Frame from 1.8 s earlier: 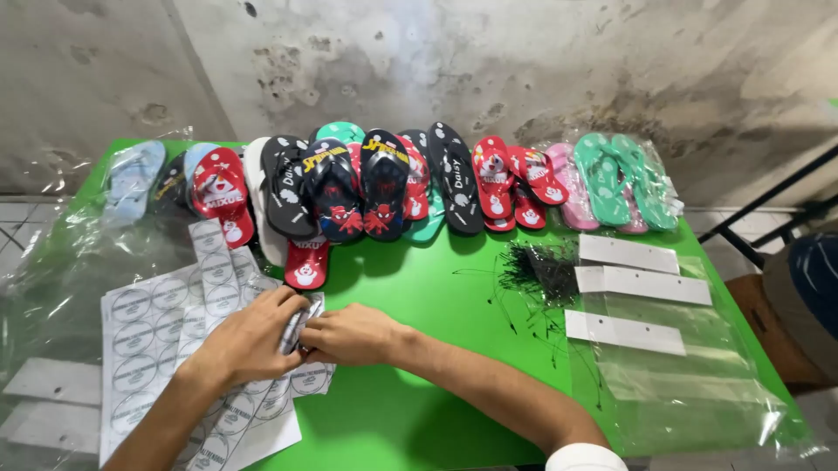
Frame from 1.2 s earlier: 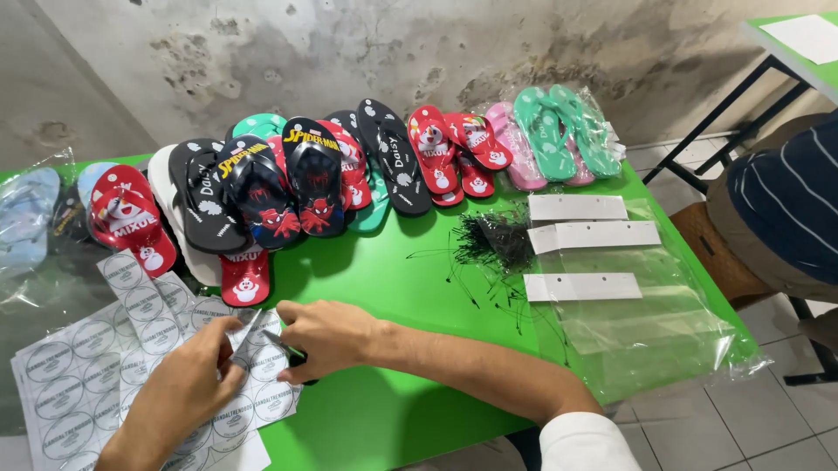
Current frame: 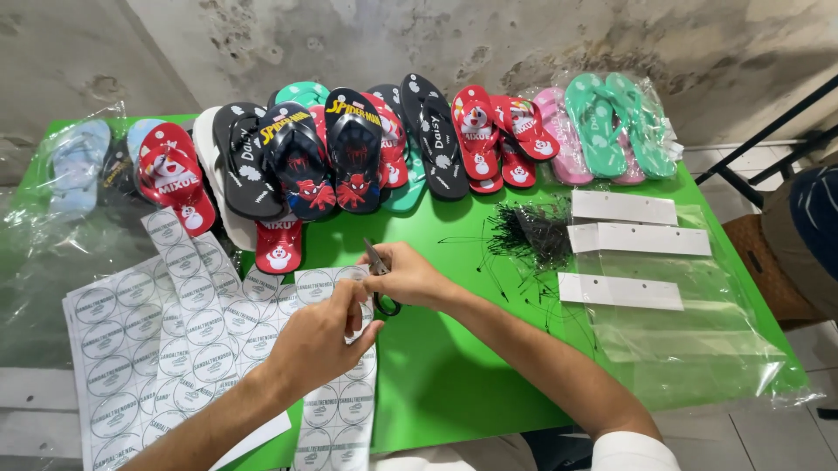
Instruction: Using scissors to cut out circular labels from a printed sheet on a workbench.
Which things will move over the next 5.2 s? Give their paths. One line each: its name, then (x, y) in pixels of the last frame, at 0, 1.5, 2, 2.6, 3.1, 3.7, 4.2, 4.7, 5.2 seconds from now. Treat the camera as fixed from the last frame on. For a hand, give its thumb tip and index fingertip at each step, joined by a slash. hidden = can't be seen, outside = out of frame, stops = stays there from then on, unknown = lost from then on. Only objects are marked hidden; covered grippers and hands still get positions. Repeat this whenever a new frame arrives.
black-handled scissors: (380, 276) (442, 264) (473, 294) (599, 292) (600, 269) (455, 302) (450, 280) (443, 280) (461, 275)
two-column strip of circular labels: (340, 373) (364, 316) (363, 317) (362, 317) (361, 318) (368, 320) (380, 336) (380, 337) (381, 302)
left hand: (377, 326)/(359, 307) (360, 305)/(362, 289) (362, 300)/(363, 287) (360, 300)/(362, 287) (362, 302)/(358, 292) (363, 305)/(364, 291) (381, 324)/(380, 306) (379, 328)/(377, 312) (376, 330)/(378, 313)
right hand: (365, 285)/(361, 278) (434, 267)/(419, 262) (457, 316)/(452, 288) (553, 315)/(591, 284) (568, 294)/(594, 252) (451, 326)/(439, 296) (427, 301)/(441, 276) (419, 294)/(438, 274) (434, 292)/(451, 266)

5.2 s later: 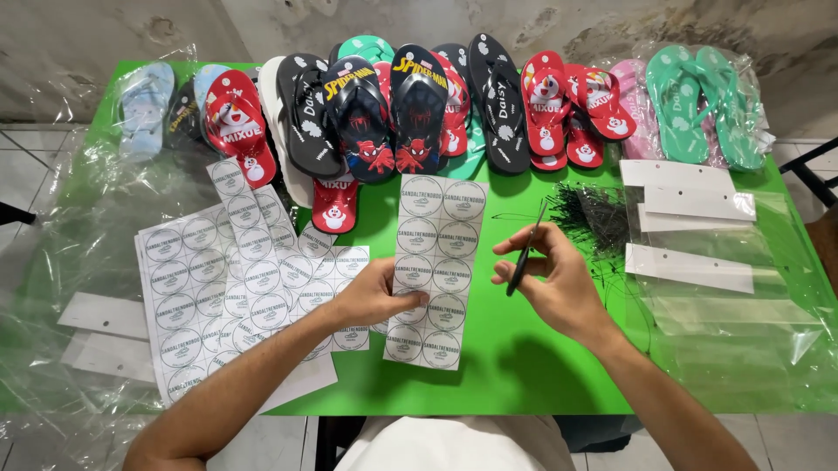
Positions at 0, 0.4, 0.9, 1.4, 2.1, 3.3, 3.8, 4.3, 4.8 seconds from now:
black-handled scissors: (524, 254) (525, 318) (502, 348) (499, 355) (479, 378) (479, 374) (475, 362) (466, 353) (469, 362)
two-column strip of circular labels: (435, 272) (427, 259) (434, 262) (432, 259) (415, 242) stops
left hand: (428, 300)/(431, 283) (426, 287)/(425, 276) (433, 290)/(434, 275) (433, 290)/(412, 289) (428, 280)/(395, 269) (429, 280)/(411, 272) (428, 283)/(402, 271) (430, 299)/(433, 260) (433, 306)/(434, 287)
right hand: (494, 269)/(513, 244) (497, 333)/(510, 302) (481, 362)/(486, 333) (479, 371)/(480, 351) (463, 396)/(464, 387) (465, 390)/(461, 379) (464, 381)/(459, 365) (454, 374)/(453, 359) (456, 377)/(454, 362)

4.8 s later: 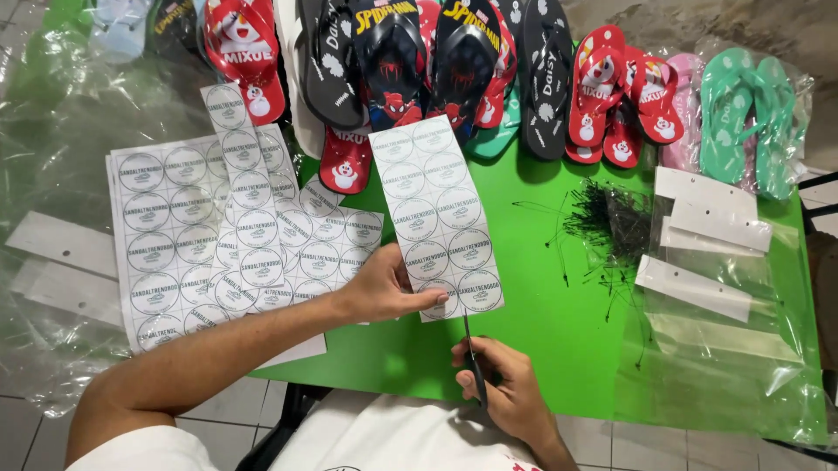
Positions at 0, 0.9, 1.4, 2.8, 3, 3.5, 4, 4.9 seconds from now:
two-column strip of circular labels: (437, 217) (439, 226) (438, 226) (440, 229) (441, 231) (445, 236) stops
left hand: (448, 298)/(451, 276) (449, 304)/(448, 280) (448, 309)/(452, 278) (454, 310)/(457, 269) (454, 310)/(459, 268) (457, 313)/(461, 273) (454, 319)/(457, 291) (449, 311)/(451, 268)

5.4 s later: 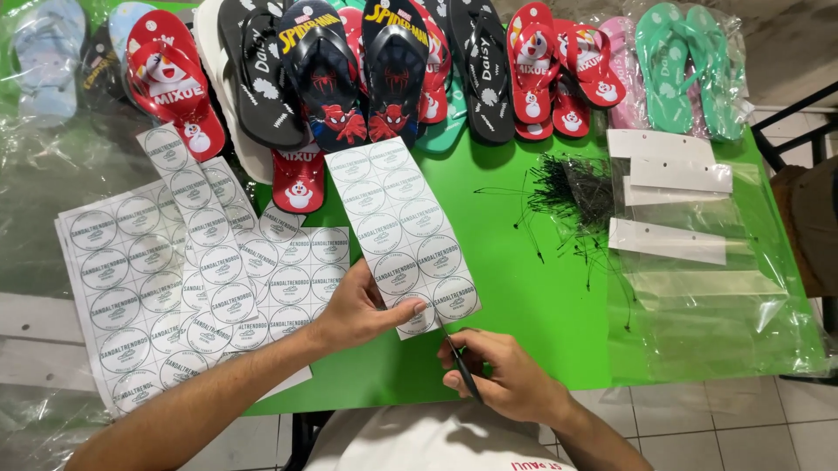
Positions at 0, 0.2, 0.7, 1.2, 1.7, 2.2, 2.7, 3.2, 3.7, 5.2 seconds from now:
left hand: (421, 306)/(418, 260) (422, 304)/(418, 264) (423, 301)/(421, 269) (422, 301)/(419, 266) (420, 300)/(412, 264) (417, 297)/(397, 271) (419, 299)/(397, 276) (414, 284)/(392, 268) (408, 276)/(383, 267) (421, 305)/(395, 282)

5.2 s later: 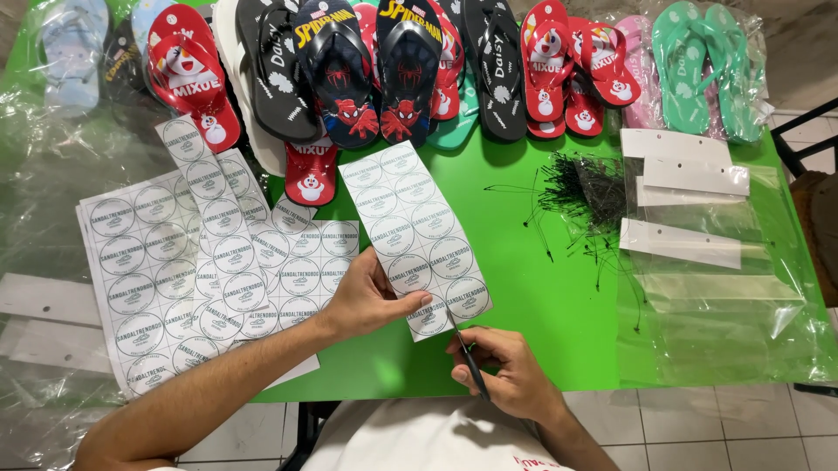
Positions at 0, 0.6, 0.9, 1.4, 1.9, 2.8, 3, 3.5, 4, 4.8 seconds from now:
black-handled scissors: (466, 352) (465, 352) (466, 351) (468, 344) (474, 332) (468, 337) (468, 341) (468, 338) (467, 349) (467, 351)
left hand: (428, 298)/(403, 275) (429, 301)/(414, 267) (427, 301)/(417, 262) (431, 294)/(423, 262) (436, 286)/(427, 270) (435, 297)/(432, 271) (434, 298)/(423, 274) (432, 293)/(418, 263) (432, 299)/(429, 259) (430, 292)/(421, 277)
right hand: (452, 368)/(450, 355) (451, 368)/(450, 355) (452, 367)/(449, 354) (457, 359)/(452, 349) (460, 344)/(453, 336) (456, 351)/(449, 344) (455, 354)/(447, 348) (455, 352)/(448, 341) (450, 366)/(452, 342) (453, 367)/(450, 349)

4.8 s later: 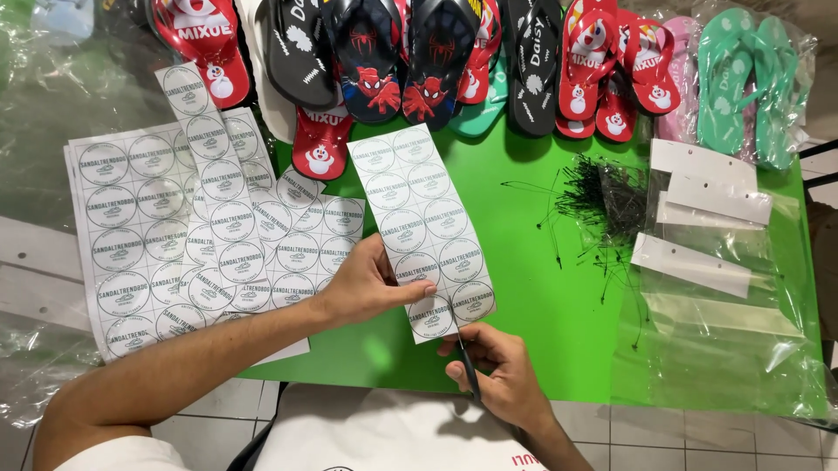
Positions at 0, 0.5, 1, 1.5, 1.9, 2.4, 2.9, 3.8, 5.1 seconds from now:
two-column strip of circular labels: (422, 232) (417, 234) (420, 236) (420, 237) (422, 241) (423, 244) (424, 248) stops
right hand: (447, 367)/(445, 347) (446, 371)/(456, 320) (451, 373)/(458, 332) stops

